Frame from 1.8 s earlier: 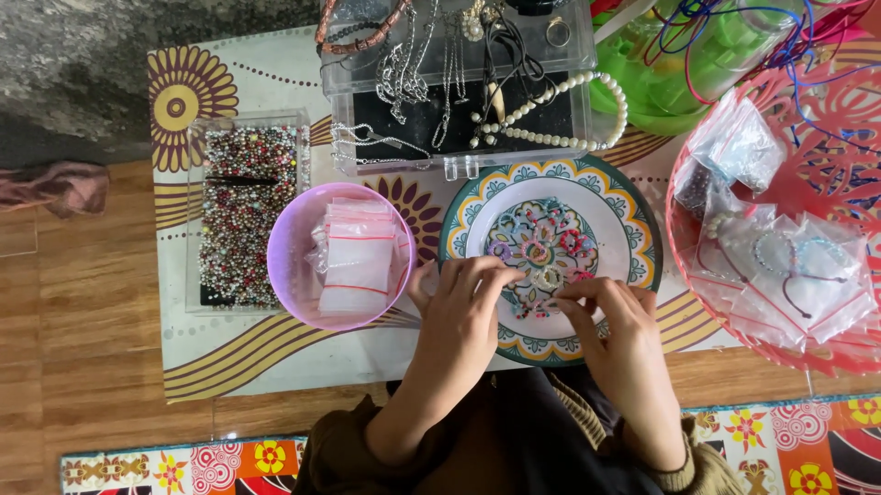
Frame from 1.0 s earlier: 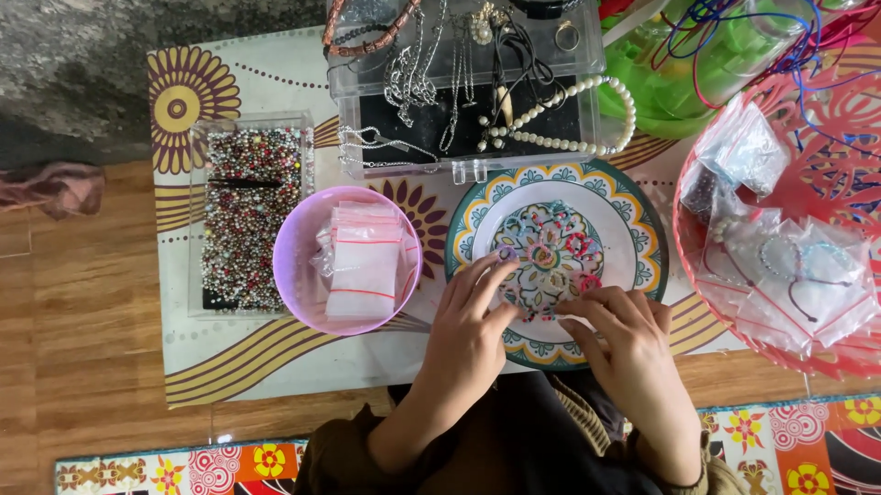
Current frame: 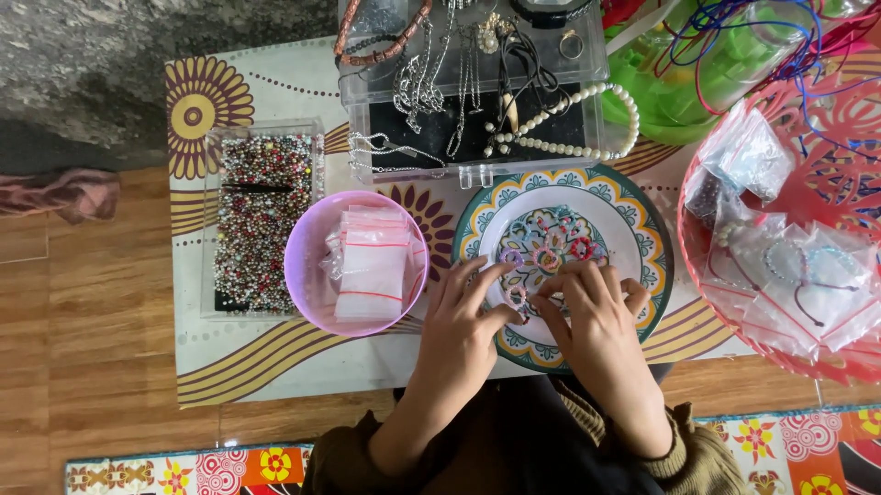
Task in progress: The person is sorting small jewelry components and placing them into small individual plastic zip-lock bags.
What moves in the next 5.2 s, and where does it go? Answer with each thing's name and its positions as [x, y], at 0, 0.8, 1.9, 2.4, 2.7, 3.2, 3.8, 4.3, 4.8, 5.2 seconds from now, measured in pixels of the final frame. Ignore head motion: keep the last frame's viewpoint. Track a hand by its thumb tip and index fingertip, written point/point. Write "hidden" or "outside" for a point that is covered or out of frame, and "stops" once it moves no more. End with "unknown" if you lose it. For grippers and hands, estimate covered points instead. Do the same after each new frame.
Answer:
small clear zip-lock bag with red stripe: hidden hidden hidden [447, 379] [445, 377] [464, 394] [539, 347] [549, 341] [553, 324] [567, 308]
left hand: [502, 316]/[508, 320] [491, 307]/[495, 305] [482, 348]/[510, 318] [453, 386]/[438, 350] [464, 381]/[429, 336] [479, 415]/[415, 360] [526, 399]/[489, 266] [548, 397]/[501, 260] [561, 349]/[553, 251] [536, 319]/[520, 271]
right hand: [535, 302]/[545, 289] [580, 334]/[546, 312] [567, 357]/[569, 323] [483, 385]/[462, 349] [467, 390]/[458, 359] [527, 398]/[526, 396] [568, 357]/[572, 307] [563, 349]/[572, 296] [576, 342]/[575, 322] [601, 303]/[607, 297]

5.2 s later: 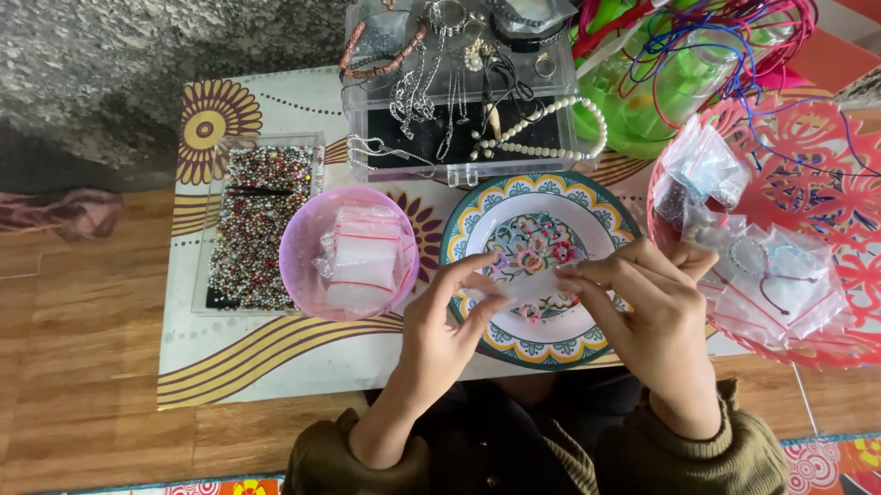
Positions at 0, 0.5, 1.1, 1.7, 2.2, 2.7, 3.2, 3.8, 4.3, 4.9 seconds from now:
small clear zip-lock bag with red stripe: [530, 285] [532, 283] [526, 281] [506, 318] [494, 317] [492, 308] [504, 304] [500, 306] [477, 300] [522, 279]
white beaded ring: hidden hidden hidden hidden [574, 279] [563, 277] [552, 276] [514, 322] hidden hidden
left hand: [507, 304]/[490, 255] [564, 303]/[522, 237] [546, 290]/[527, 246] [539, 334]/[501, 280] [524, 332]/[486, 279] [522, 323]/[485, 274] [529, 322]/[493, 267] [536, 338]/[504, 272] [456, 310]/[496, 261] [502, 313]/[496, 296]
right hand: [561, 284]/[565, 277] [545, 282]/[548, 269] [577, 269]/[565, 259] [554, 276]/[554, 269] [586, 271]/[579, 266] [542, 289]/[544, 277] [560, 285]/[558, 270] [536, 309]/[519, 299] [515, 325]/[509, 287] [520, 331]/[521, 298]

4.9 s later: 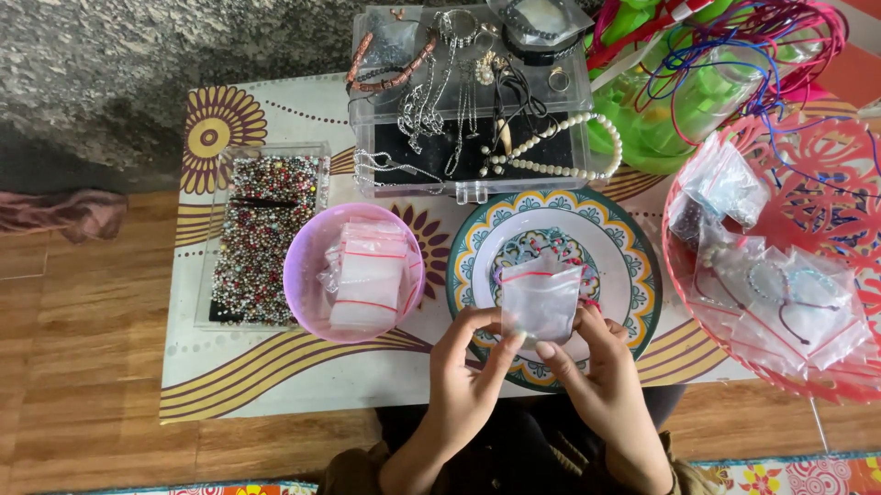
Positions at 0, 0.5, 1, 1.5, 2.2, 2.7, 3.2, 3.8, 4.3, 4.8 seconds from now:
small clear zip-lock bag with red stripe: [540, 301] [520, 326] [497, 302] [488, 311] [515, 349] [515, 364] [529, 381] [529, 386] [565, 328] [552, 333]
white beaded ring: hidden hidden hidden hidden hidden [501, 394] [510, 402] [521, 412] [525, 336] [505, 331]
white beaded ring: hidden hidden hidden hidden [570, 292] [590, 318] [564, 348] [539, 396] [555, 343] [536, 341]
left hand: [519, 338]/[512, 320] [513, 356]/[502, 334] [497, 341]/[494, 326] [492, 344]/[485, 310] [512, 382]/[530, 316] [468, 331]/[560, 316] [503, 371]/[568, 358] [504, 364]/[579, 360] [478, 374]/[540, 313] [509, 341]/[518, 326]
right hand: [536, 352]/[536, 317] [521, 361]/[521, 334] [538, 328]/[535, 316] [544, 316]/[545, 299] [584, 307]/[574, 284] [604, 337]/[613, 322] [592, 359]/[583, 353] [558, 390]/[548, 356] [590, 357]/[581, 349] [560, 360]/[566, 343]

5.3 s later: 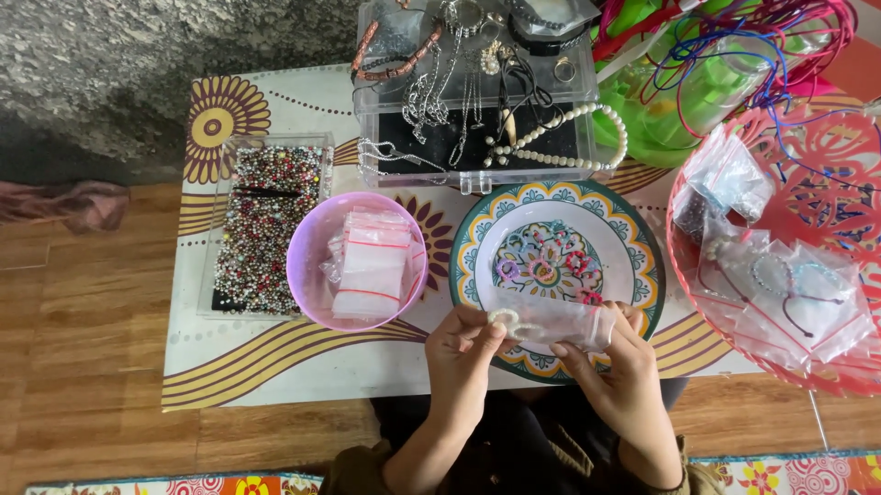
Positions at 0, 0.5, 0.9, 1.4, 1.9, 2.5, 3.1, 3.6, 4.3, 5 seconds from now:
small clear zip-lock bag with red stripe: [551, 325] [549, 333] [554, 341] [557, 333] [573, 331] [565, 335] [558, 334] [544, 326] [544, 331] [581, 324]
white beaded ring: [504, 320] [503, 324] [513, 322] [519, 329] [542, 335] [517, 322] [512, 320] [493, 316] hidden hidden
left hand: [499, 329]/[494, 326] [501, 333]/[489, 301] [505, 334]/[501, 322] [521, 345]/[507, 323] [543, 354]/[529, 342] [521, 342]/[524, 327] [521, 342]/[517, 315] [515, 338]/[514, 325] [530, 344]/[530, 334] [554, 332]/[545, 320]
right hand: [553, 353]/[561, 332] [545, 357]/[530, 334] [538, 368]/[528, 338] [541, 358]/[539, 329] [556, 355]/[557, 342] [537, 355]/[547, 334] [537, 352]/[551, 332] [555, 352]/[580, 348] [565, 350]/[579, 298] [600, 331]/[608, 320]

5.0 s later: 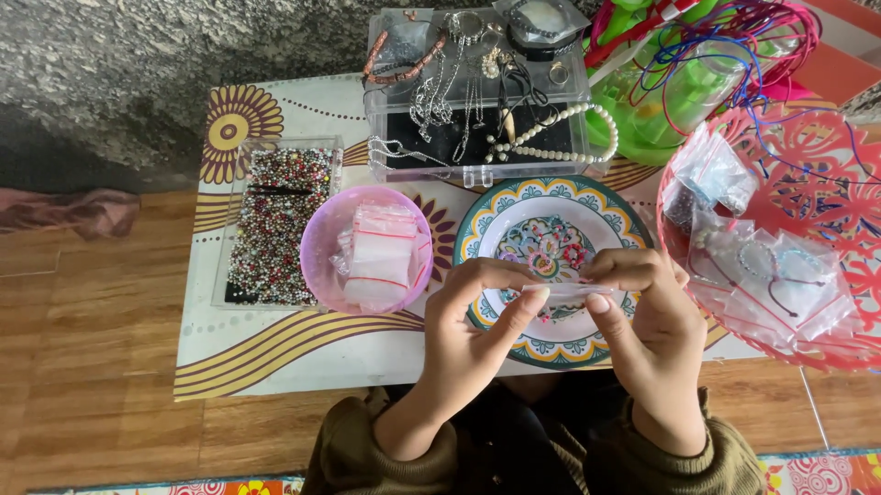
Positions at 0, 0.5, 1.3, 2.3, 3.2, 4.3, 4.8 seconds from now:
small clear zip-lock bag with red stripe: [566, 293] [558, 298] [557, 304] [559, 321] [595, 274] [726, 268] [759, 271]
white beaded ring: hidden hidden hidden hidden [575, 318] [693, 248] [728, 246]
left hand: [541, 299]/[532, 288] [536, 303]/[528, 298] [552, 305]/[546, 301] [569, 342]/[560, 296] [573, 316]/[559, 246] [734, 305]/[726, 273] [702, 298]/[723, 235]
right hand: [585, 302]/[592, 290] [580, 305]/[589, 299] [563, 306]/[571, 303] [583, 316]/[585, 315] [600, 290]/[587, 278] [760, 314]/[759, 285] [735, 308]/[751, 269]

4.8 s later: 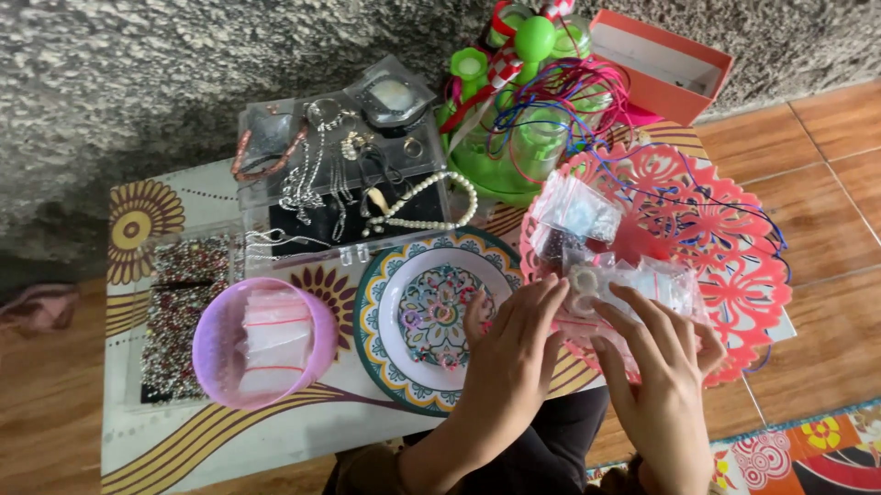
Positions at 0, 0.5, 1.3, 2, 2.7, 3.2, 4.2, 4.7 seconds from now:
small clear zip-lock bag with red stripe: [626, 292] [611, 281] stops
small clear zip-lock bag with red stripe: hidden hidden [221, 338] [287, 302] [395, 423] [415, 423] [413, 416] [397, 404]
left hand: [563, 338]/[560, 283] [283, 372]/[262, 340] [241, 362]/[191, 324] [242, 360]/[199, 333] [425, 447]/[365, 387] [436, 445]/[398, 407] [437, 419]/[417, 381] [427, 421]/[401, 367]
right hand: [592, 344]/[596, 306] [308, 379]/[285, 333] [237, 333]/[229, 328] [319, 302]/[323, 306] [434, 421]/[425, 407] [452, 440]/[421, 428] [432, 420]/[421, 410] [516, 389]/[508, 374]

